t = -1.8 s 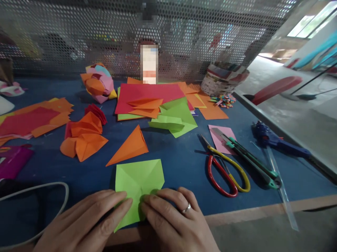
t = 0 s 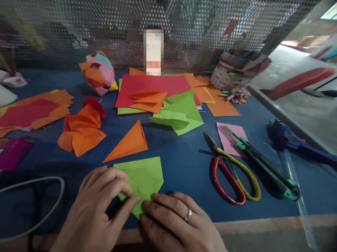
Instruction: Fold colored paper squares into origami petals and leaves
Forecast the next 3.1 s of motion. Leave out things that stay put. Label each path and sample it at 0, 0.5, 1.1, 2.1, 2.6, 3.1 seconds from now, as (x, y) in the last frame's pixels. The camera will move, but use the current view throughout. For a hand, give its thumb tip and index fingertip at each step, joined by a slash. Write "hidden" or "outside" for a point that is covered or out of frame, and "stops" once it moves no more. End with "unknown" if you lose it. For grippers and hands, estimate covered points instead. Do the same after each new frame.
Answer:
left hand: (134, 191)/(129, 197) (134, 191)/(128, 195) (134, 191)/(128, 197) (132, 195)/(122, 193) (129, 191)/(115, 164) (108, 188)/(104, 165)
right hand: (147, 219)/(140, 217) (148, 221)/(141, 219) (147, 220)/(140, 218) (145, 208)/(136, 214) (143, 213)/(136, 218) (142, 211)/(136, 215)

